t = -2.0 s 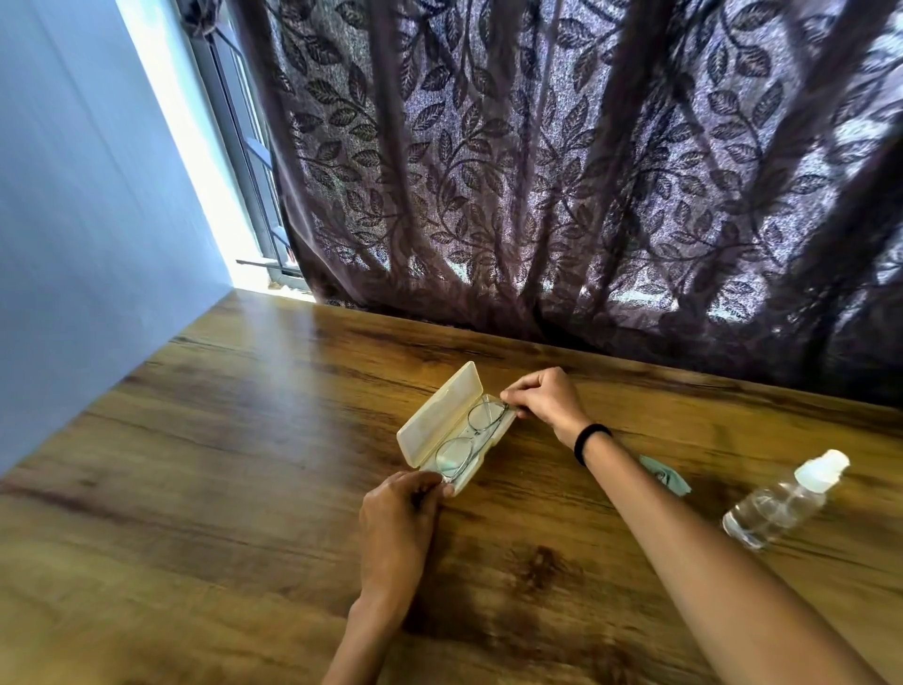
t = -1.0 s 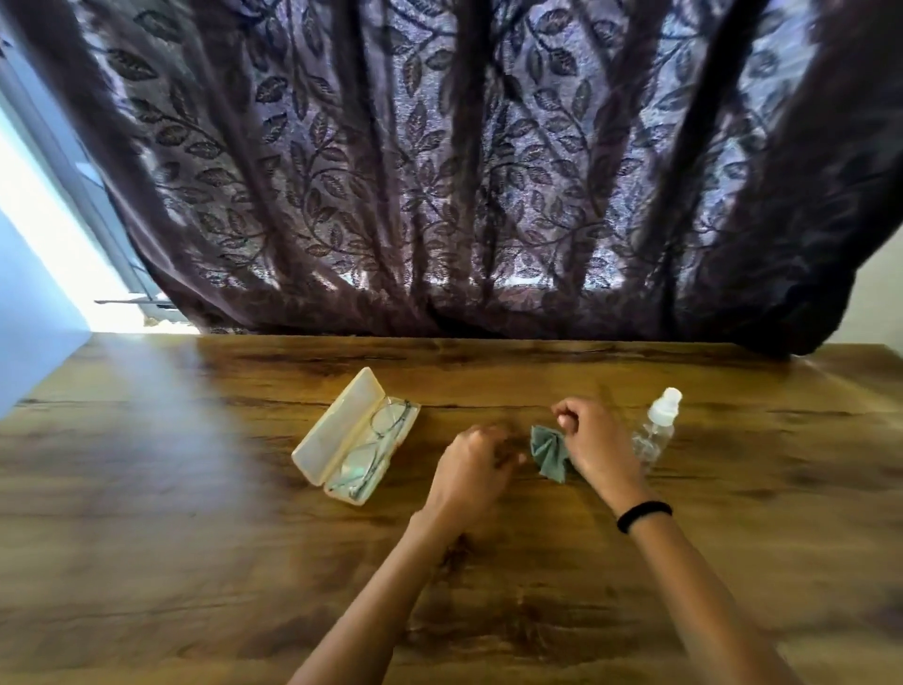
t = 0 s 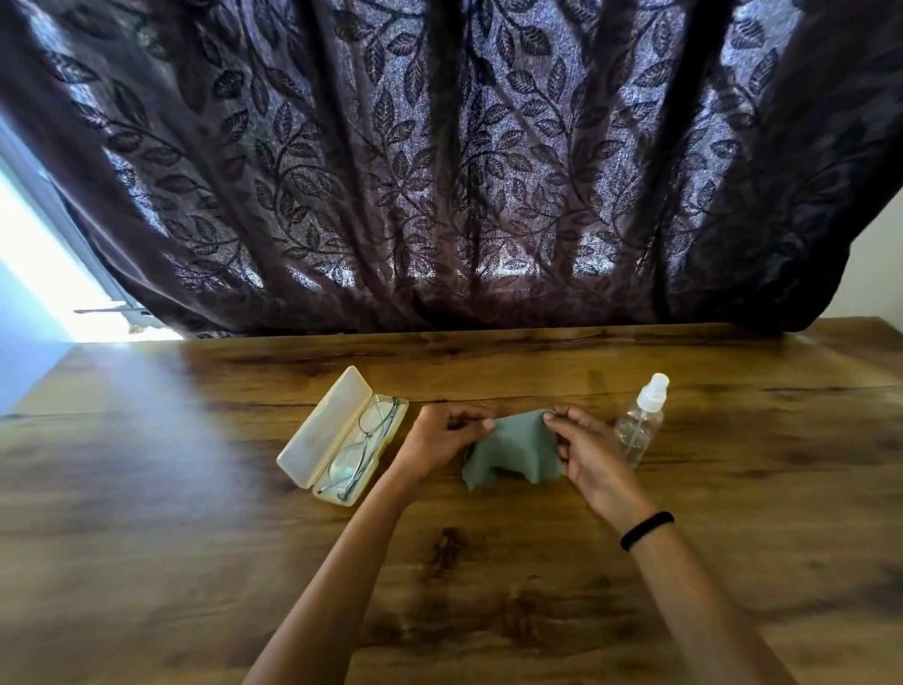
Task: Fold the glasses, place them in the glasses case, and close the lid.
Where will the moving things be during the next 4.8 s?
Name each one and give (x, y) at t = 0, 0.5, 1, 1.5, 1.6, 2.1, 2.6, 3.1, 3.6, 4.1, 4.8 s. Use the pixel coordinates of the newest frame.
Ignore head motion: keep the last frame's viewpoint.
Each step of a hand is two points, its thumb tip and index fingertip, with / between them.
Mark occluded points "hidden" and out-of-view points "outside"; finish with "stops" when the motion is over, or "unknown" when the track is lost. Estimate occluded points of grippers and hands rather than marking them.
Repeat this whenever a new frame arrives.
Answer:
green cleaning cloth: (512, 449) (505, 473) (482, 478) (485, 475) (486, 475) (480, 475) (480, 472) (480, 473) (475, 473) (485, 479) (485, 483)
left hand: (492, 421)/(497, 411) (477, 461)/(469, 427) (451, 431)/(453, 414) (456, 446)/(457, 435) (460, 448)/(458, 435) (453, 460)/(456, 443) (478, 433)/(494, 414) (464, 442)/(475, 426) (467, 449)/(468, 425) (464, 458)/(467, 447) (465, 465)/(475, 453)
right hand: (541, 417)/(541, 415) (538, 430)/(538, 429) (480, 433)/(477, 415) (500, 432)/(491, 420) (500, 447)/(500, 435) (488, 473)/(484, 452) (491, 478)/(494, 455) (494, 469)/(499, 464) (486, 473)/(477, 457) (497, 448)/(496, 444) (509, 466)/(497, 463)

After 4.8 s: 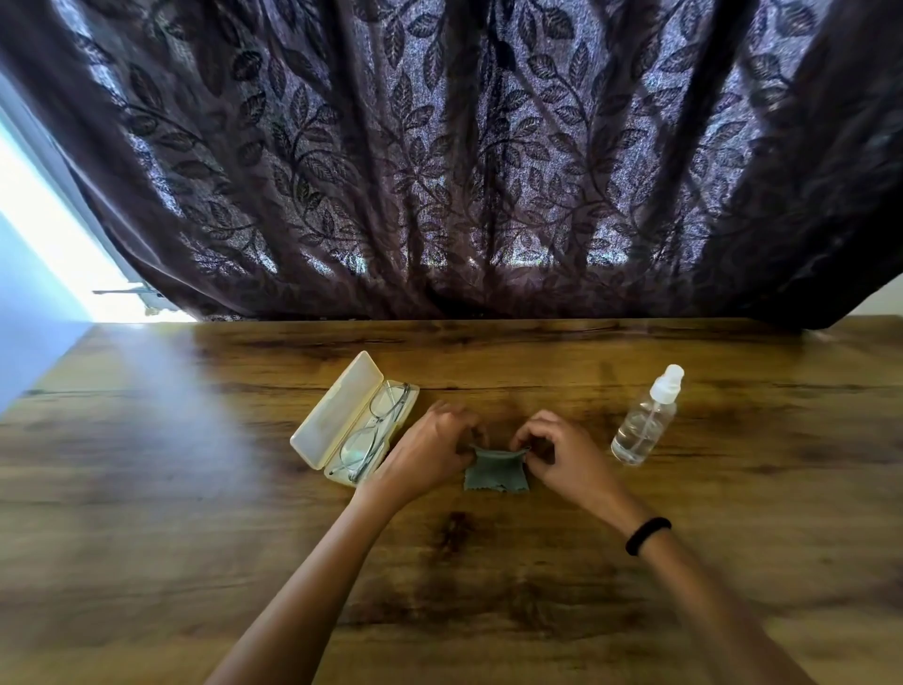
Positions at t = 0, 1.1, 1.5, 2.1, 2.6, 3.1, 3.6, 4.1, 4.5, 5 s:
green cleaning cloth: (495, 470) (430, 422) (369, 420) (372, 420) (372, 420) (372, 420) hidden hidden hidden hidden
translucent cream glasses case: (354, 419) (354, 419) (354, 419) (354, 419) (353, 420) (364, 431) (382, 428) (388, 426) (385, 429) (399, 433)
left hand: (475, 452)/(485, 441) (409, 428)/(399, 420) (347, 422)/(350, 422) (312, 371)/(305, 374) (327, 390)/(337, 408) (372, 412)/(364, 410) (402, 437)/(362, 400) (409, 439)/(371, 399) (412, 437)/(370, 402) (428, 430)/(378, 406)
right hand: (519, 455)/(508, 451) (440, 400)/(442, 388) (370, 397)/(372, 389) (394, 367)/(396, 366) (382, 423)/(396, 374) (375, 420)/(396, 377) (407, 396)/(406, 380) (387, 405)/(407, 386) (388, 405)/(407, 387) (412, 390)/(440, 369)

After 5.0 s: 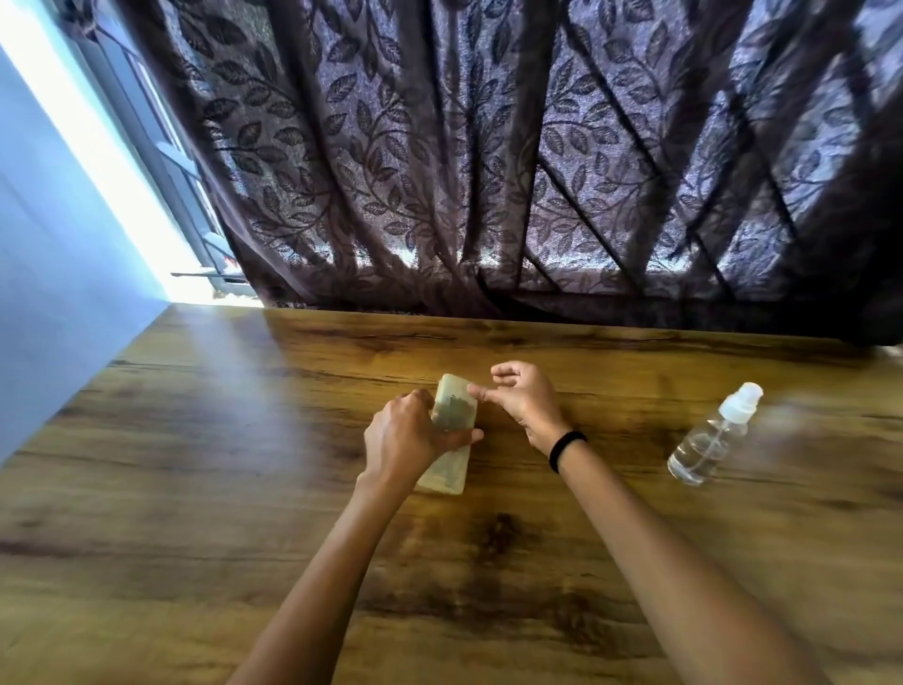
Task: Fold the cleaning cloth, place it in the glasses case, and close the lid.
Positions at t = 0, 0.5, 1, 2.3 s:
clear spray bottle with white nozzle: (713, 439) (713, 439) (717, 438) (476, 339)
left hand: (478, 429)/(429, 401) (670, 412)/(637, 365) (723, 463)/(703, 430) (502, 339)/(476, 291)
right hand: (464, 388)/(491, 368) (704, 330)/(715, 315) (719, 385)/(727, 380) (484, 301)/(488, 298)

